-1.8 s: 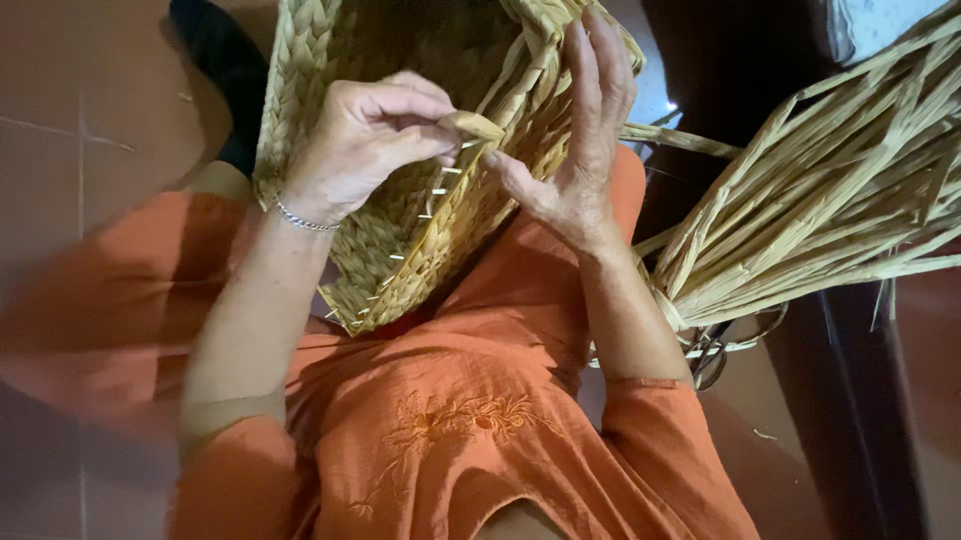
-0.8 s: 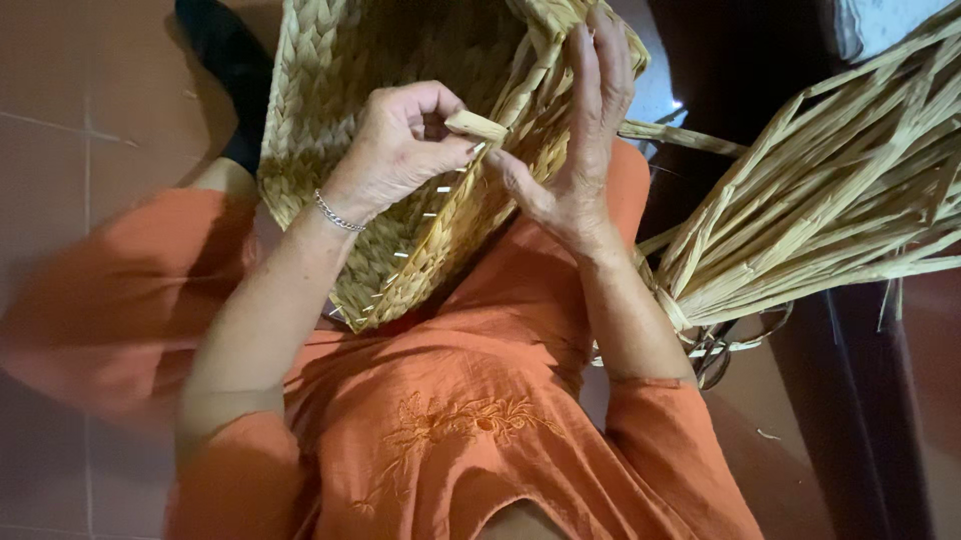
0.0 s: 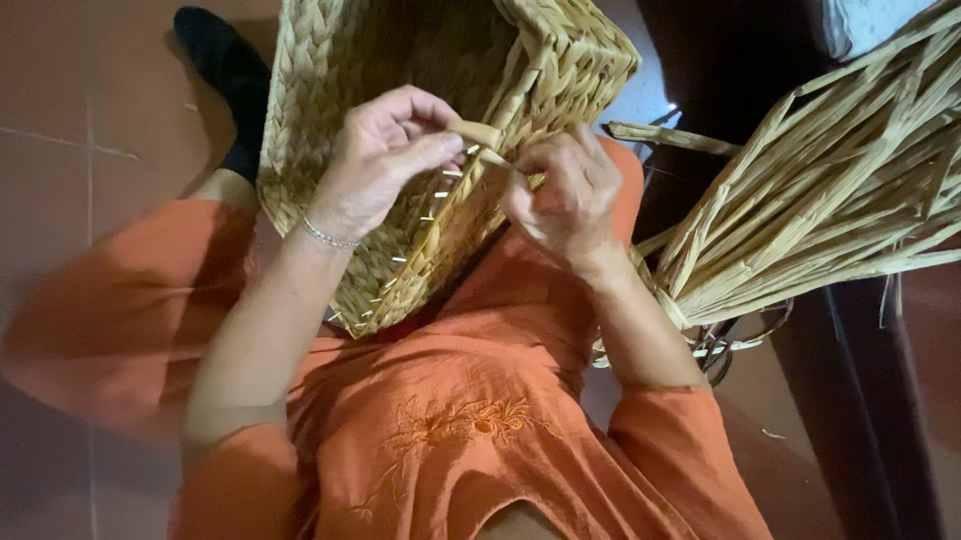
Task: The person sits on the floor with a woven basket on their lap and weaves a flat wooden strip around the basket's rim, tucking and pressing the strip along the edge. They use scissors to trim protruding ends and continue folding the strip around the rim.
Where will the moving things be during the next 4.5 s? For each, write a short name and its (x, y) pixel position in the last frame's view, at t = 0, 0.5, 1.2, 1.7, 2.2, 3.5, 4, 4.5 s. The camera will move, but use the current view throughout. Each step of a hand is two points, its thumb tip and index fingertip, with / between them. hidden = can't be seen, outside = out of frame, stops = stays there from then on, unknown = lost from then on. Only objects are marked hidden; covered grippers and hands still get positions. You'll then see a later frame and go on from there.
short flat weaving strip: (479, 139) (517, 173) (497, 174) (501, 181) (437, 147) (464, 144) stops
left hand: (456, 145)/(458, 122) (500, 175)/(494, 131) (477, 168)/(469, 154) (483, 170)/(471, 140) (465, 149)/(459, 146) (454, 150)/(465, 128) (465, 156)/(465, 134) (458, 154)/(458, 127)
right hand: (521, 165)/(527, 164) (556, 195)/(566, 195) (505, 193)/(528, 221) (512, 201)/(520, 230) (500, 145)/(571, 59) (477, 156)/(577, 63) (478, 161)/(569, 72) (491, 163)/(506, 158)

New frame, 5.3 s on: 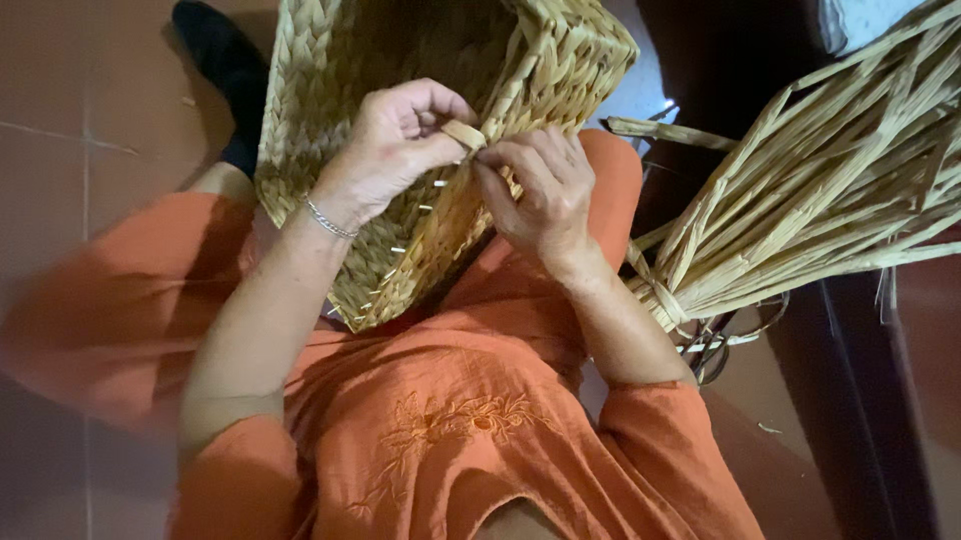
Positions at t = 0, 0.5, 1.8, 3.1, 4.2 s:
woven basket: (428, 123) (431, 126) (440, 164) (348, 86) (320, 70)
short flat weaving strip: (464, 135) (496, 164) hidden (488, 180) (488, 180)
black metal scissors: (707, 349) (707, 349) (707, 349) (785, 311) (490, 87)
left hand: (468, 142)/(470, 119) (470, 168)/(465, 139) (380, 158)/(381, 145) (485, 62)/(489, 73) (463, 57)/(465, 83)
right hand: (484, 165)/(490, 155) (530, 188)/(539, 182) (658, 307)/(650, 302) (816, 343)/(767, 283) (460, 47)/(488, 116)

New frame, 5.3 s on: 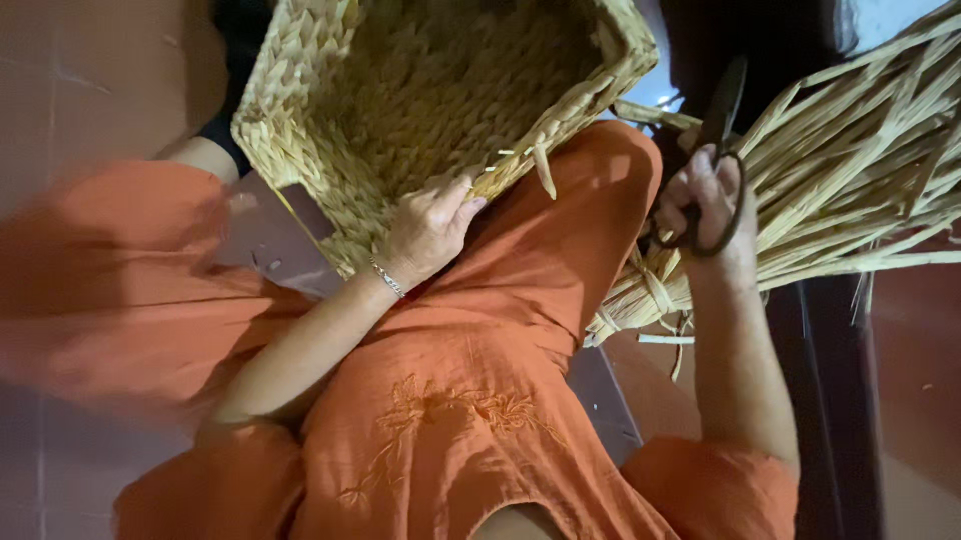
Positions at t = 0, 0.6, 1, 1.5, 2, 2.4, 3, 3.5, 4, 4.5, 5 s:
woven basket: (428, 105) (372, 38) (340, 68) (233, 130) (199, 96) (142, 20) outside outside outside outside outside
black metal scissors: (710, 162) (680, 100) (512, 83) (417, 152) (413, 167) (387, 57) outside outside (558, 55) outside outside
left hand: (481, 199)/(470, 175) (304, 54)/(306, 58) (239, 140)/(244, 153) (90, 186)/(110, 195) (56, 177)/(79, 202) (43, 148)/(70, 147) (57, 136)/(88, 153) (79, 138)/(101, 159) (153, 114)/(170, 138) (175, 104)/(185, 122) (182, 111)/(189, 125)
right hand: (697, 156)/(691, 151) (674, 75)/(656, 69) (529, 14)/(495, 28) (396, 132)/(400, 102) (387, 172)/(407, 102) (351, 83)/outside (308, 7)/outside outside (528, 51)/(567, 19) (405, 25)/outside (352, 16)/outside

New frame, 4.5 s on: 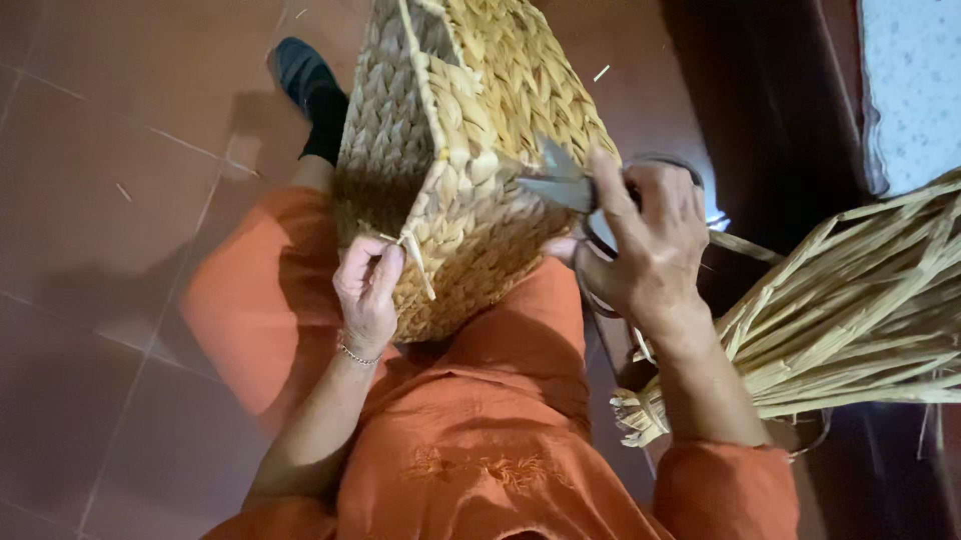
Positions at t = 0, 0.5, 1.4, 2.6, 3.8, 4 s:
woven basket: (458, 162) (452, 161) (450, 161) (460, 175) (463, 193) (455, 207)
black metal scissors: (593, 195) (559, 197) (554, 176) (561, 186) (616, 263) (617, 266)
left hand: (393, 249)/(394, 259) (397, 255)/(397, 262) (398, 255)/(397, 261) (482, 125)/(471, 122) (386, 243)/(389, 245) (373, 233)/(379, 232)
right hand: (547, 239)/(600, 157) (525, 239)/(535, 141) (528, 234)/(533, 121) (529, 250)/(542, 133) (610, 273)/(636, 232) (605, 277)/(631, 234)

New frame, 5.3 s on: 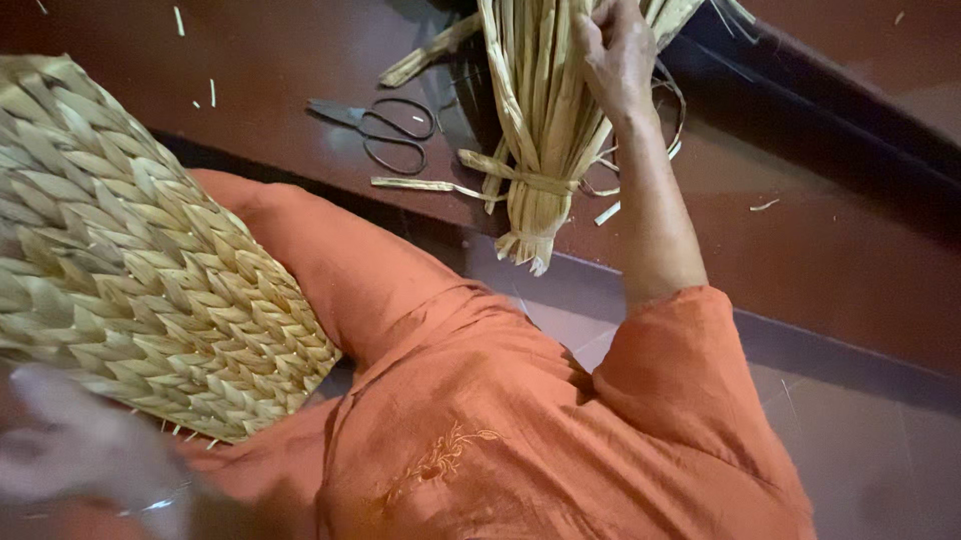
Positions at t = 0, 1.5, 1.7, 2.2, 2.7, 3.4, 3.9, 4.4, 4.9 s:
tied bundle of dried stalks: (548, 90) (563, 87) (579, 86) (575, 69) (512, 42) outside stops
long flat dried stalk: hidden hidden hidden (637, 74) (607, 60) (436, 113) (327, 183) (301, 210) (262, 194)
left hand: (77, 361)/(53, 354) (523, 246)/(535, 196) (530, 229)/(521, 167) (461, 175)/(464, 134) (420, 132)/(420, 105) (369, 260)/(367, 244) (202, 474)/(195, 461) (141, 529)/(140, 530) (132, 472)/(80, 493)

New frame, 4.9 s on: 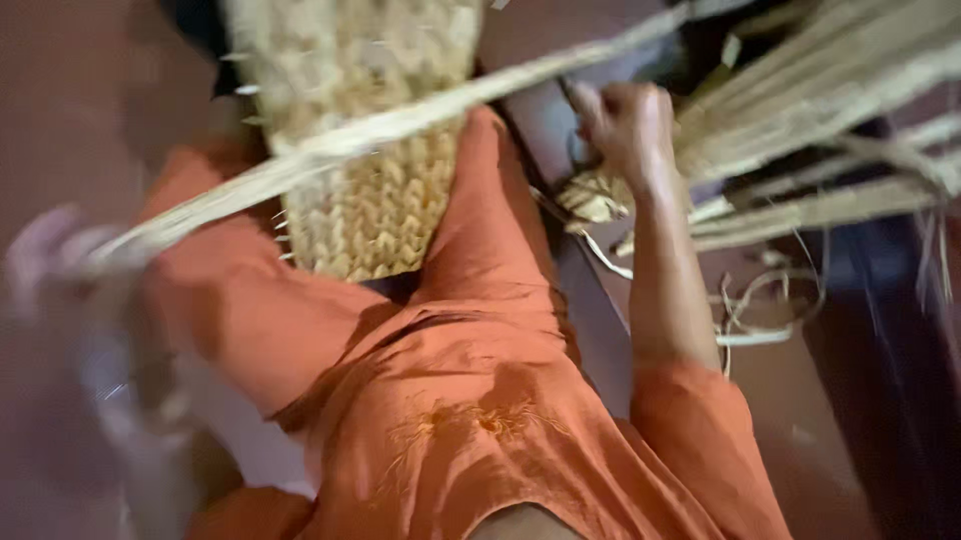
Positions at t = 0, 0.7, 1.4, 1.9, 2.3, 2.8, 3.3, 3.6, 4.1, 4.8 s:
long flat dried stalk: (420, 117) (437, 111) (429, 137) (427, 174) (435, 216) (419, 223) (420, 233) (386, 131) (399, 175) (428, 249)
left hand: (141, 240)/(92, 225) (357, 126)/(347, 107) (363, 133)/(349, 124) (372, 146)/(367, 144) (374, 135)/(355, 117) (375, 142)/(367, 138) (380, 141)/(367, 146) (261, 107)/(272, 104) (7, 250)/(16, 237) (388, 279)/(368, 248)
right hand: (574, 73)/(589, 95) (384, 121)/(385, 104) (388, 123)/(377, 107) (390, 148)/(394, 142) (423, 118)/(417, 120) (397, 146)/(394, 121) (406, 144)/(413, 138) (480, 105)/(473, 107) (837, 51)/(817, 48) (491, 257)/(499, 224)

